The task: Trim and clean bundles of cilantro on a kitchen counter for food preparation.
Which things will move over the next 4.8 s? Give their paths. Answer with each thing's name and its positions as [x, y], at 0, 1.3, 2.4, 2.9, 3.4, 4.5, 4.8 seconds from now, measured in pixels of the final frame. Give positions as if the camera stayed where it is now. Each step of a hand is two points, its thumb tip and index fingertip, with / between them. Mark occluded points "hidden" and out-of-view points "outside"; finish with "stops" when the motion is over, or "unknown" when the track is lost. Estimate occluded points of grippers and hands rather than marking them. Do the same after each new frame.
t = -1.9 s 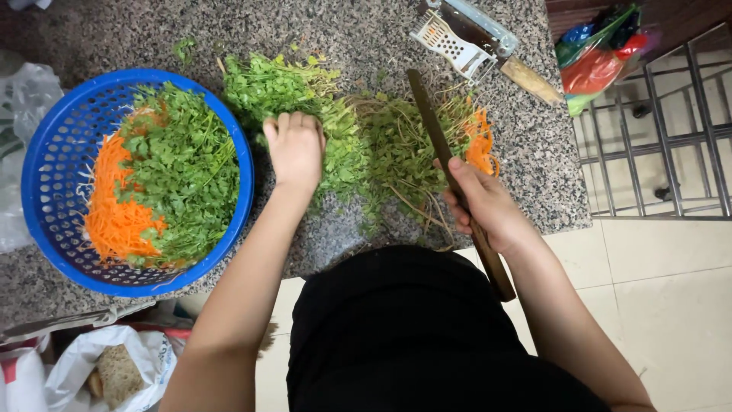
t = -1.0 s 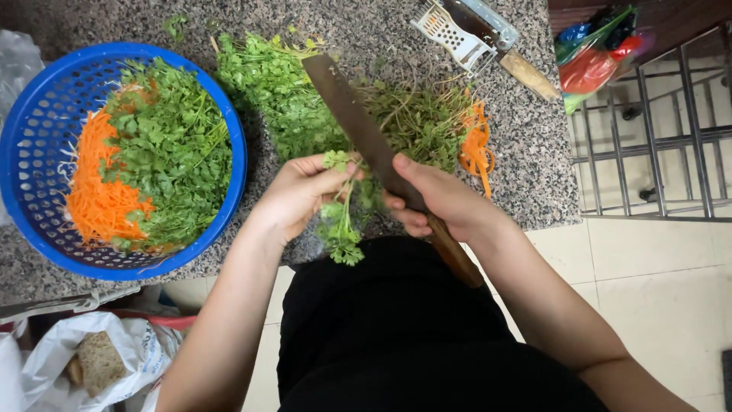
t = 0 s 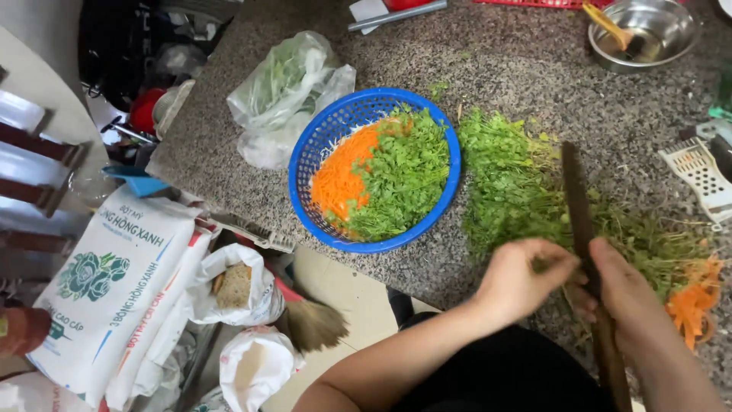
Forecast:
large knife with wooden handle: [592, 280] [562, 280] [594, 294] [590, 321] [609, 322] [628, 321] [644, 322]
leafy cilantro sprig: [542, 265] [506, 278] [538, 285] [550, 281] [515, 249] hidden hidden
left hand: [567, 260]/[565, 258] [520, 258]/[521, 258] [551, 277]/[551, 273] [548, 286]/[549, 283] [521, 262]/[534, 260] [444, 183]/[449, 164] [524, 314]/[523, 316]
right hand: [594, 245]/[576, 265] [578, 265]/[560, 304] [614, 270]/[568, 269] [592, 292]/[577, 300] [618, 283]/[602, 300] [643, 294]/[609, 295] [668, 301]/[615, 298]

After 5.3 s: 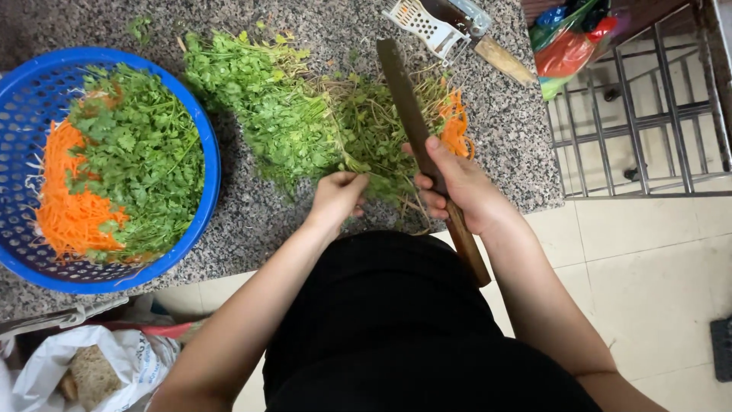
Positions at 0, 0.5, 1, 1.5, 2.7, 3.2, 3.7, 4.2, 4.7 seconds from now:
large knife with wooden handle: [431, 164] [369, 178] [369, 175] [379, 175] [425, 137] [428, 157] [431, 158] [405, 132] [402, 125]
small cilantro sprig: [368, 181] [346, 195] [329, 188] [323, 178] [296, 185] [238, 179] hidden hidden hidden
left hand: [367, 176]/[367, 182] [342, 188]/[345, 180] [331, 178]/[343, 175] [329, 178]/[339, 177] [274, 154]/[312, 149] [220, 158]/[248, 142] [188, 110]/[145, 86] [192, 111]/[140, 73] [273, 160]/[254, 129]
right hand: [434, 140]/[406, 150] [369, 179]/[352, 159] [372, 169]/[350, 165] [380, 167]/[363, 159] [425, 104]/[416, 133] [424, 123]/[422, 151] [420, 129]/[400, 140] [385, 92]/[377, 114] [390, 96]/[376, 120]

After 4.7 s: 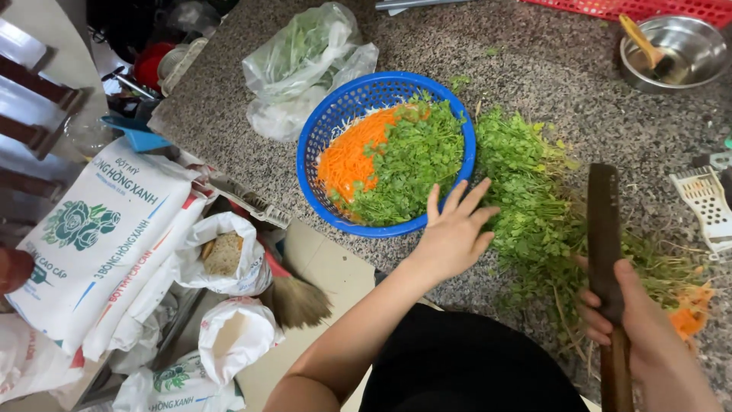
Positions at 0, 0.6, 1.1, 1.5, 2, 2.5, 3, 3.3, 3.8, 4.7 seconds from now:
large knife with wooden handle: [609, 292] [624, 316] [648, 346] [637, 346] [623, 343] [624, 345] [617, 348] [617, 346] [606, 358] [566, 303]
bunch of cilantro: hidden hidden hidden hidden hidden [511, 241] [511, 241] [511, 240] [506, 229] [509, 206]
left hand: [490, 238]/[495, 209] [493, 281]/[498, 257] [511, 236]/[520, 226] [524, 219]/[521, 206] [534, 231]/[530, 212] [528, 234]/[520, 215] [522, 234]/[520, 213] [500, 229]/[516, 218] [513, 215]/[511, 209] [506, 184]/[523, 184]
right hand: [620, 263]/[581, 269] [647, 284]/[591, 280] [680, 318]/[614, 306] [663, 319]/[607, 308] [646, 319]/[595, 308] [644, 324]/[599, 312] [629, 325]/[597, 317] [627, 324]/[599, 315] [577, 337]/[605, 319] [538, 286]/[567, 264]

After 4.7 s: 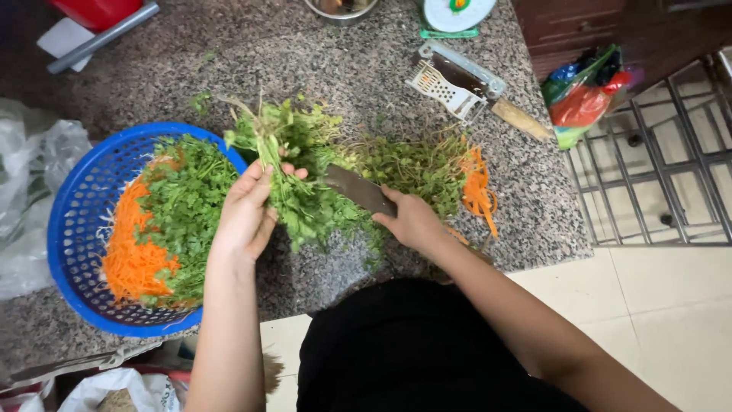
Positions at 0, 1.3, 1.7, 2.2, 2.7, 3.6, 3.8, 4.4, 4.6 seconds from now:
large knife with wooden handle: [403, 214] [392, 206] [434, 197] [452, 214] [432, 205] [395, 229] [405, 229] [441, 233] [442, 211]
bunch of cilantro: [288, 183] [316, 207] [305, 210] [316, 209] [328, 213] [363, 223] [354, 220] [360, 212] [363, 206]
left hand: [271, 166]/[289, 154] [291, 187]/[317, 172] [279, 187]/[308, 163] [294, 191]/[320, 165] [327, 197]/[347, 185] [379, 224]/[367, 223] [386, 225]/[379, 219] [403, 211]/[407, 194] [406, 204]/[408, 192]
right hand: [375, 217]/[385, 183] [406, 176]/[385, 221] [450, 171]/[413, 193] [444, 200]/[436, 195] [442, 190]/[414, 190] [396, 233]/[401, 207] [401, 229]/[407, 204] [428, 213]/[432, 218] [437, 197]/[444, 213]

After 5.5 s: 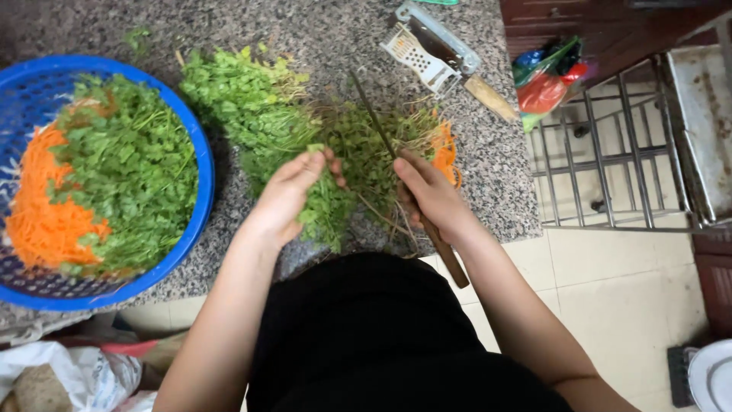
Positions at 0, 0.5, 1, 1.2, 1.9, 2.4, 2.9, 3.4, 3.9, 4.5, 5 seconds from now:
large knife with wooden handle: [408, 180] [330, 227] [294, 257] stops
bunch of cilantro: [324, 200] [256, 208] [278, 199] [311, 183] [377, 165] [403, 176] [381, 184] [334, 176] [320, 190] stops
left hand: [325, 158]/[340, 166] [202, 163]/[224, 158] [236, 158]/[263, 149] [284, 152]/[309, 139] [304, 142]/[349, 123] [329, 163]/[368, 149] [388, 206]/[409, 186] [328, 167]/[346, 147] [327, 189]/[329, 149] [306, 191]/[316, 150] [320, 204]/[320, 148]
right hand: [400, 162]/[398, 168] [345, 234]/[341, 188] [343, 173]/[350, 134] [308, 210]/[335, 148] [374, 188]/[370, 186] [405, 189]/[388, 191] [404, 195]/[391, 205] [391, 180]/[356, 197] [336, 176]/[340, 167] [342, 160]/[344, 163] [342, 162]/[345, 154]

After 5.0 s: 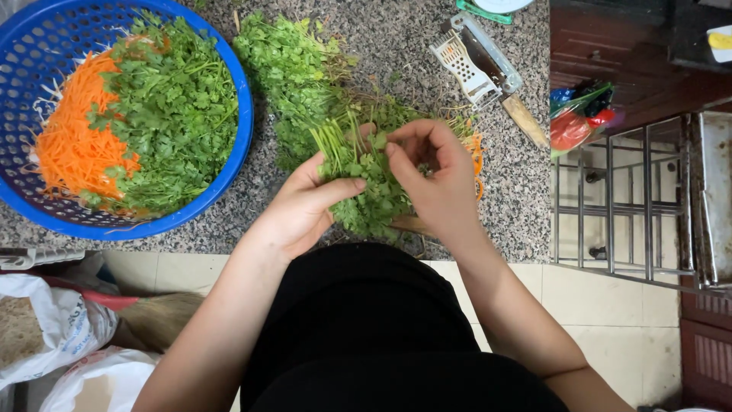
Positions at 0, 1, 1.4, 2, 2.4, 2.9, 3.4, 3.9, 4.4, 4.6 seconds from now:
bunch of cilantro: [359, 177] [350, 178] [349, 179] [345, 177] [347, 178] [346, 178] [341, 179] [335, 183] [327, 160] [328, 159]
left hand: [361, 185]/[370, 132] [341, 172]/[358, 129] [346, 171]/[357, 130] [355, 166]/[354, 137] [355, 165]/[354, 140] [360, 171]/[358, 139] [366, 176]/[362, 144] [354, 178]/[354, 143] [289, 130]/[332, 106] [294, 145]/[336, 111]
right hand: [391, 149]/[396, 142] [383, 159]/[380, 153] [398, 153]/[394, 150] [371, 171]/[376, 157] [385, 160]/[385, 163] [391, 158]/[386, 162] [412, 155]/[424, 130] [428, 139]/[429, 133] [353, 176]/[367, 124] [330, 187]/[347, 133]

